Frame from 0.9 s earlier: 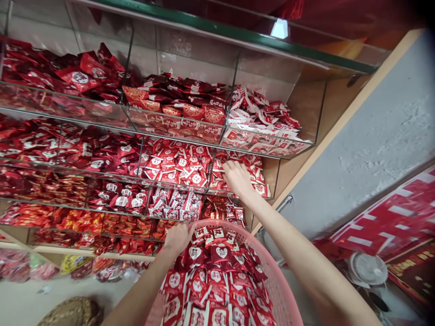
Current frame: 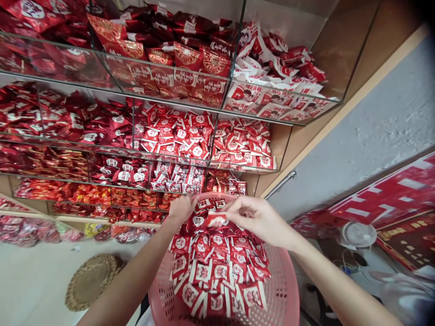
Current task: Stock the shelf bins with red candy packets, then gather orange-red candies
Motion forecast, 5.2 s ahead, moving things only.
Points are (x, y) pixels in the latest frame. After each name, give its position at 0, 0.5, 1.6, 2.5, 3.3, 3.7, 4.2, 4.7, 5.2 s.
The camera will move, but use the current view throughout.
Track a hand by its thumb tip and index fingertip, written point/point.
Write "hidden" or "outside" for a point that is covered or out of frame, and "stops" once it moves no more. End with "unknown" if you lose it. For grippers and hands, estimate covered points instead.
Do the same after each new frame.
pink plastic basket: (223, 267) (223, 268) (222, 251) (222, 261) (223, 263) (223, 265) (221, 268) (220, 262) (222, 254)
red and white candy packet: (217, 220) (220, 272) hidden hidden hidden hidden hidden hidden hidden
red and white candy packet: hidden hidden (228, 151) (222, 204) (220, 304) (219, 306) (218, 312) hidden hidden
right hand: (232, 215)/(230, 218) (235, 282)/(230, 290) (225, 152)/(225, 151) (240, 209)/(239, 215) (233, 295)/(233, 297) (230, 322)/(231, 322) (247, 289)/(247, 299) (253, 296)/(252, 304) (249, 179)/(249, 186)

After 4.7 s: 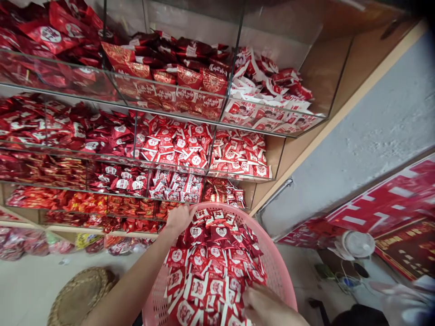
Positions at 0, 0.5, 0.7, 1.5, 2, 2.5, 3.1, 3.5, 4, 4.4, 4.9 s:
pink plastic basket: (219, 273) (220, 265) (220, 263) (222, 278) (222, 278) (221, 265) (219, 258) (219, 261) (220, 268) (223, 280) (223, 280)
red and white candy packet: hidden hidden hidden (222, 205) (197, 318) hidden hidden hidden hidden hidden hidden
red and white candy packet: hidden hidden hidden hidden hidden hidden hidden (220, 161) (228, 158) (237, 170) (196, 294)
right hand: (253, 311)/(252, 319) (247, 188)/(247, 195) (240, 165)/(246, 176) (237, 204)/(238, 212) (209, 313)/(212, 319) (216, 306)/(223, 302) (221, 162)/(229, 160) (216, 164)/(224, 159) (224, 161)/(229, 157) (240, 165)/(242, 165) (189, 294)/(193, 290)

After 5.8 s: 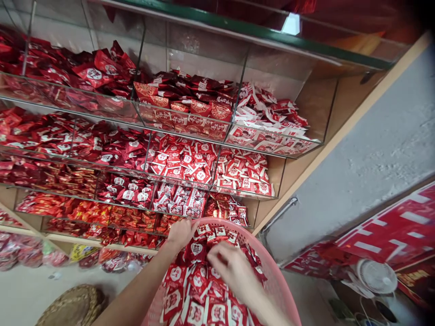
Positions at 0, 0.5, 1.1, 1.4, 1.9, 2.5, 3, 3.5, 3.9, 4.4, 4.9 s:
pink plastic basket: (221, 285) (222, 276) (221, 282) (221, 285) (223, 305) (223, 299) (222, 286) (221, 284) (221, 291) (222, 297) (222, 298)
red and white candy packet: hidden hidden (260, 185) (263, 182) (214, 230) (197, 314) hidden hidden hidden hidden hidden
red and white candy packet: hidden hidden hidden hidden hidden hidden hidden (244, 183) (244, 182) (246, 182) (176, 297)
right hand: (212, 256)/(210, 262) (250, 177)/(259, 177) (262, 178)/(263, 181) (263, 177)/(261, 181) (230, 229)/(228, 236) (201, 296)/(214, 308) (243, 198)/(247, 204) (239, 179)/(251, 173) (242, 179)/(251, 177) (244, 181)/(254, 186) (173, 309)/(175, 286)

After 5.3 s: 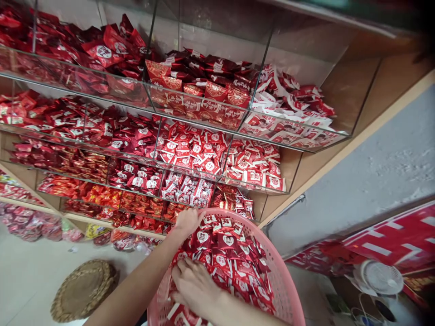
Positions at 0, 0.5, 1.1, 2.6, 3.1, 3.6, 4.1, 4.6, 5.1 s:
red and white candy packet: hidden (255, 174) (257, 174) (220, 289) hidden hidden hidden hidden hidden
right hand: (171, 291)/(175, 274) (253, 179)/(249, 173) (254, 180)/(251, 171) (225, 288)/(217, 281) (179, 292)/(182, 271) (174, 293)/(179, 276) (179, 299)/(181, 278) (185, 300)/(190, 282) (188, 273)/(195, 264)

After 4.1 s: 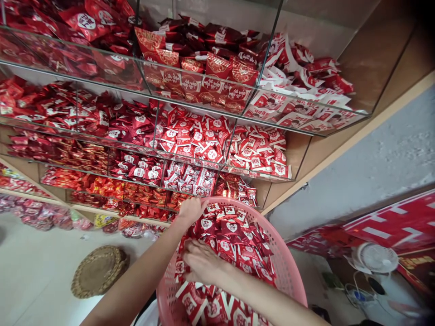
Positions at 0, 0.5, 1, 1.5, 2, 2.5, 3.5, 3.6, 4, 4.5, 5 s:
pink plastic basket: (231, 269) (230, 270) (227, 260) (228, 255) (230, 264) (230, 270) (229, 256) (229, 254) (228, 252) (231, 267) (230, 268)
red and white candy packet: hidden hidden hidden (247, 165) (246, 165) (199, 291) hidden hidden hidden hidden hidden
red and white candy packet: hidden hidden hidden hidden hidden hidden hidden hidden (240, 145) (243, 188) (223, 299)
right hand: (185, 281)/(187, 263) (191, 282)/(195, 266) (193, 259)/(200, 250) (244, 165)/(244, 167) (258, 169)/(254, 171) (207, 274)/(211, 284) (255, 163)/(253, 156) (250, 154)/(251, 145) (242, 144)/(243, 145) (259, 191)/(261, 198) (234, 295)/(243, 298)

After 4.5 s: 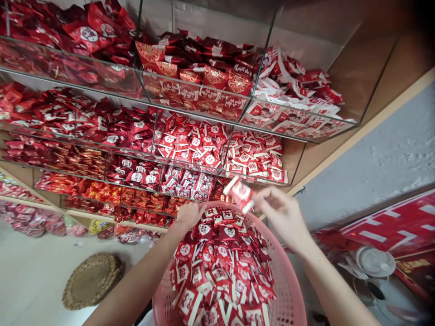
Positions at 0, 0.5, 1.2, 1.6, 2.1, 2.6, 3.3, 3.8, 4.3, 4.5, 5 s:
pink plastic basket: (228, 273) (227, 275) (226, 262) (226, 258) (226, 260) (227, 275) (224, 274) (227, 261) (226, 258) (226, 259) (225, 276)
red and white candy packet: (239, 194) (221, 308) (222, 289) (220, 292) (219, 295) (218, 298) (219, 301) (219, 285) (219, 290) (218, 292) (218, 298)
red and white candy packet: hidden hidden hidden (250, 165) (252, 163) (257, 181) (244, 303) (242, 290) (242, 292) (242, 293) (243, 296)
red and white candy packet: hidden hidden hidden hidden hidden hidden hidden hidden (254, 157) (256, 157) (278, 166)
right hand: (255, 197)/(257, 204) (232, 303)/(241, 306) (255, 198)/(259, 207) (246, 160)/(252, 171) (248, 156)/(250, 164) (270, 184)/(269, 190) (254, 294)/(268, 301) (264, 191)/(265, 192) (249, 162)/(252, 153) (253, 162)/(255, 152) (277, 177)/(279, 157)

